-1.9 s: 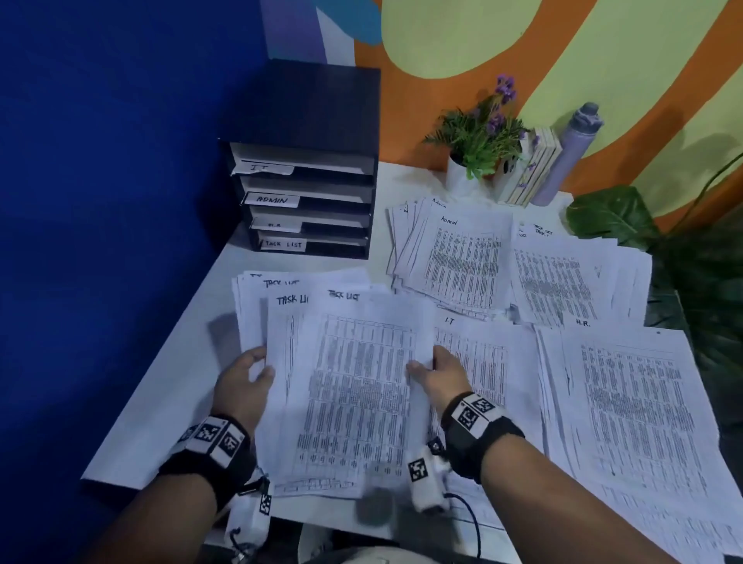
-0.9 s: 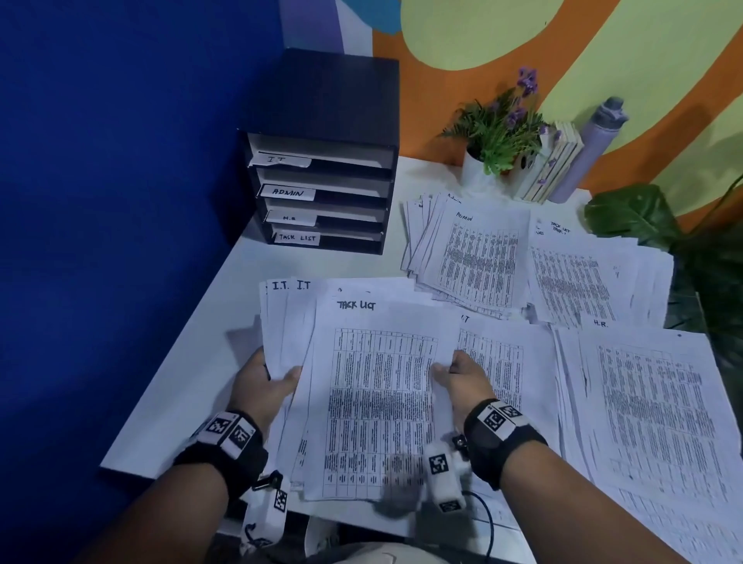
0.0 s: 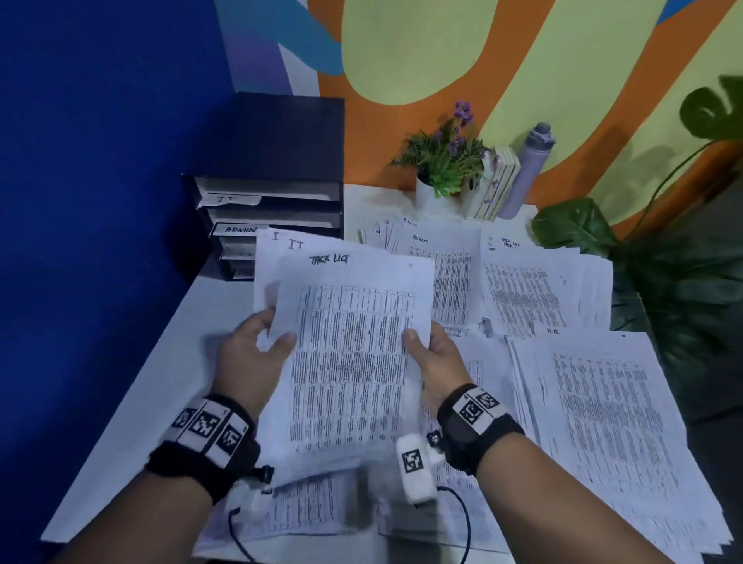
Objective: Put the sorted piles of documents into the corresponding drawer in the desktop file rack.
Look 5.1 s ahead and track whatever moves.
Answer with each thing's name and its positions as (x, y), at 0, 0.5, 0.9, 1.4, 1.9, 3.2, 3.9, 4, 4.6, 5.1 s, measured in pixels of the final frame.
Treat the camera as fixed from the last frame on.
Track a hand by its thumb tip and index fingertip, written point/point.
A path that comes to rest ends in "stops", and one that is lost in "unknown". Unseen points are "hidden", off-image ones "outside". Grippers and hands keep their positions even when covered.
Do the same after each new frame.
Task List table sheets: (348, 361) (484, 286) (544, 280) (542, 292) stops
mostly blank IT sheets: (273, 291) (415, 343) (432, 349) (426, 378) (399, 419) (442, 401) stops
IT table sheets: hidden (284, 376) (284, 376) (284, 376) (284, 376) (304, 438) (293, 423) (294, 427) (308, 438) (301, 432)
left hand: (290, 332)/(283, 308) (336, 345)/(337, 309) (342, 361)/(341, 329) (353, 369)/(325, 318) (338, 378)/(335, 351) (241, 430)/(235, 397) (250, 410)/(255, 402) (253, 415)/(255, 396) (228, 402)/(229, 395) (237, 386)/(243, 383)
right hand: (405, 332)/(404, 322) (543, 326)/(547, 296) (597, 313)/(589, 285) (439, 357)/(443, 352) (429, 377)/(430, 368) (386, 393)/(385, 393) (377, 380)/(383, 388) (375, 382)/(382, 387) (385, 389)/(395, 387) (382, 389)/(387, 377)

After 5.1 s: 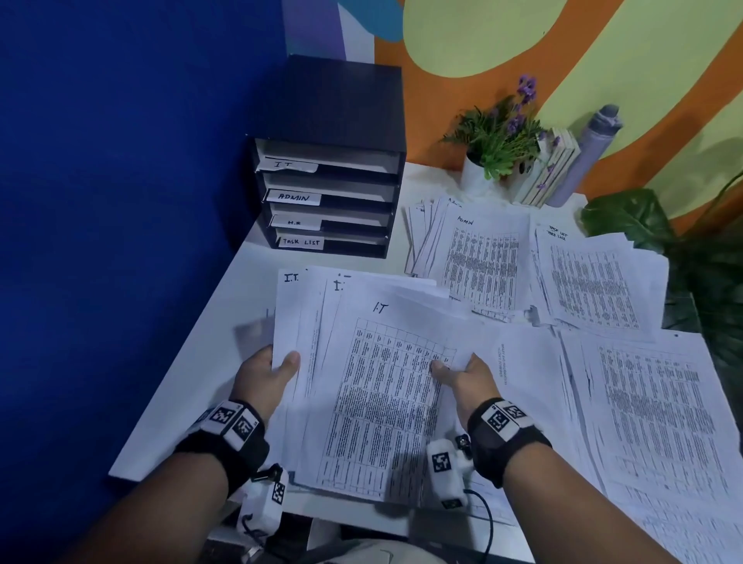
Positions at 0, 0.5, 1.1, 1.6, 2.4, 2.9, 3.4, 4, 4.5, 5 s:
IT table sheets: (383, 398) (461, 397) (504, 385) (504, 385) (504, 385) (504, 385) hidden hidden hidden hidden
I.T. table sheets: hidden (336, 398) (362, 420) (380, 396) (386, 387) (390, 392) (434, 369) (507, 386) hidden hidden
single I.T. table sheet: hidden hidden hidden hidden hidden (320, 304) (358, 316) (477, 293) (516, 380) (514, 380)
Admin table sheets: hidden hidden hidden hidden hidden hidden hidden hidden (353, 381) (342, 398)
left hand: (292, 350)/(297, 348) (309, 386)/(294, 354) (320, 399)/(310, 388) (306, 376)/(302, 383) (303, 355)/(299, 369) (319, 342)/(316, 347) (326, 322)/(324, 334) (368, 277)/(372, 294) (346, 364)/(323, 339) (319, 400)/(278, 374)
right hand: (431, 366)/(436, 355) (512, 355)/(529, 315) (404, 387)/(414, 388) (433, 375)/(438, 377) (442, 350)/(446, 361) (449, 365)/(449, 358) (496, 344)/(505, 352) (496, 311)/(516, 280) (541, 360)/(555, 317) (406, 384)/(401, 386)

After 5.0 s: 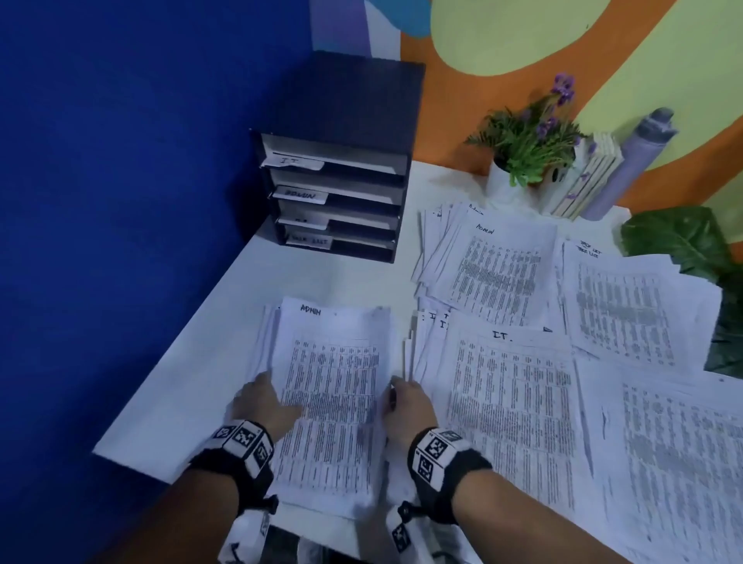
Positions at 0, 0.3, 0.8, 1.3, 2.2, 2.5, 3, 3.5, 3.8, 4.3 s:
Admin table sheets: (329, 405) (322, 403) (359, 392) (350, 369) (500, 256) (471, 275) stops
single IT table sheet: hidden hidden (267, 385) (291, 378) (333, 367) (345, 344) (450, 384) (477, 408) stops
left hand: (302, 404)/(266, 373) (273, 389)/(281, 375) (251, 392)/(240, 362) (286, 346)/(282, 328) (268, 363)/(267, 350) (278, 338)/(284, 321) (292, 390)/(264, 353) (266, 393)/(251, 351) (245, 384)/(254, 360) (274, 373)/(268, 366)
right hand: (392, 399)/(386, 401) (368, 390)/(380, 377) (413, 387)/(415, 391) (403, 353)/(410, 351) (543, 305)/(543, 275) (469, 291)/(479, 269) (519, 376)/(514, 338) (394, 386)/(402, 370) (367, 397)/(370, 389) (375, 382)/(393, 383)

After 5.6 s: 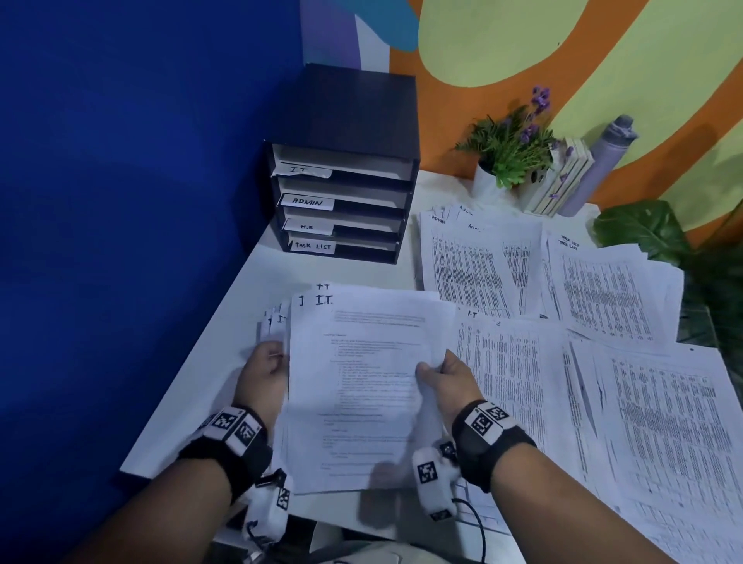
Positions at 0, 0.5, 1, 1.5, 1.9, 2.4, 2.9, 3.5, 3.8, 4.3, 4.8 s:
IT text sheets: (366, 393) (490, 394) (521, 381) (521, 381) (521, 381) (521, 381) hidden hidden hidden hidden hidden
IT text sheets: hidden (330, 400) (345, 393) (366, 398) (381, 401) (400, 395) (447, 387) (534, 363) stops
single Admin table sheet: hidden (310, 309) (335, 286) (290, 327) (276, 325) (294, 340) (337, 338) (409, 277) (487, 266) (501, 267) (503, 257)
H.R. table sheets: hidden hidden hidden hidden hidden hidden hidden hidden (404, 357) (404, 357) (369, 371)
left hand: (291, 360)/(293, 351) (291, 401)/(262, 367) (287, 365)/(281, 361) (293, 375)/(299, 362) (291, 365)/(290, 355) (303, 355)/(305, 343) (311, 331)/(297, 304) (365, 280)/(364, 276) (421, 341)/(406, 313) (352, 370)/(338, 339) (280, 381)/(262, 359)
right hand: (418, 372)/(416, 362) (543, 372)/(558, 338) (402, 373)/(419, 352) (424, 357)/(426, 351) (439, 365)/(439, 359) (452, 365)/(457, 347) (504, 354)/(506, 340) (499, 334)/(509, 334) (539, 338)/(534, 304) (537, 308)/(535, 286) (408, 368)/(403, 368)

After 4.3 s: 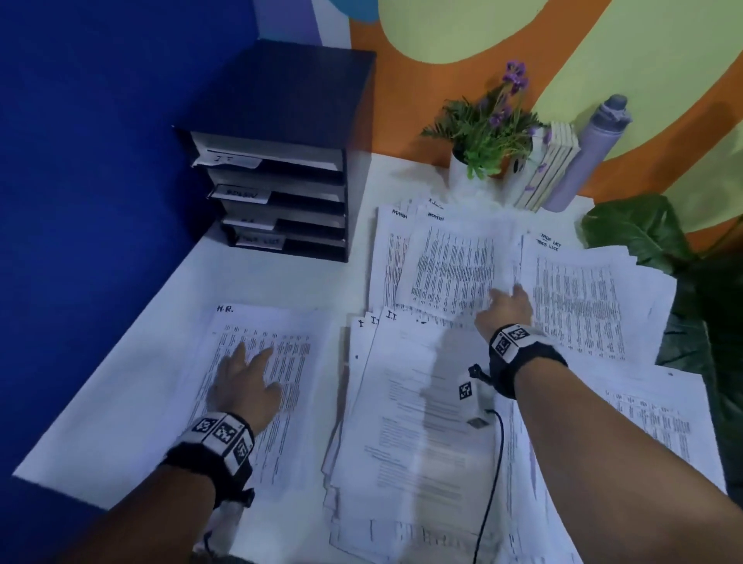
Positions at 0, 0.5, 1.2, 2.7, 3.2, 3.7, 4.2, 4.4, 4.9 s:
H.R. table sheets: (258, 395) (217, 402) (238, 379) (272, 384) (252, 390) (344, 397) (424, 385) (444, 381) (437, 415)
left hand: (274, 379)/(265, 345) (193, 389)/(181, 363) (214, 371)/(213, 364) (199, 372)/(173, 337) (248, 361)/(246, 349) (297, 348)/(294, 341) (314, 336)/(318, 341) (330, 334)/(336, 342) (374, 389)/(368, 365)
right hand: (488, 319)/(491, 293) (329, 382)/(329, 380) (361, 376)/(364, 382) (366, 386)/(367, 375) (388, 370)/(389, 369) (445, 383)/(448, 385) (502, 385)/(505, 387) (494, 380)/(499, 376) (547, 433)/(556, 410)

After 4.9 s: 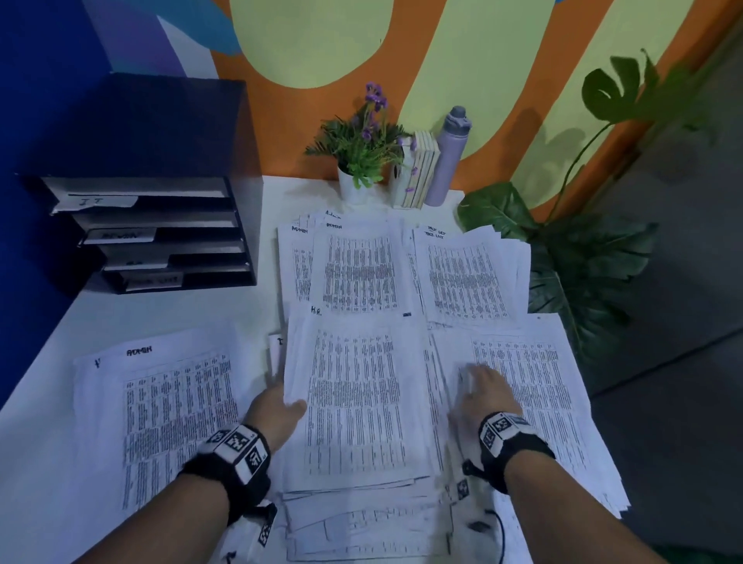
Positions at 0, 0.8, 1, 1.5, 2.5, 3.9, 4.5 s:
H.R. table sheets: (354, 398) (376, 377) (433, 369) (501, 406) stops
Admin table sheets: (172, 419) (172, 419) (172, 419) (172, 419) (198, 444) (226, 400) (327, 308)
pair of H.R. table sheets: hidden hidden hidden hidden hidden (107, 398) (178, 352)
left hand: (303, 397)/(294, 377) (326, 377)/(327, 365) (342, 385)/(333, 358) (325, 421)/(321, 378) (147, 474)/(117, 433) (133, 419)/(127, 403) (111, 389)/(111, 381)
right hand: (460, 392)/(465, 371) (418, 385)/(430, 359) (484, 377)/(489, 362) (504, 387)/(524, 346) (255, 418)/(251, 412) (283, 377)/(293, 389) (381, 325)/(372, 302)

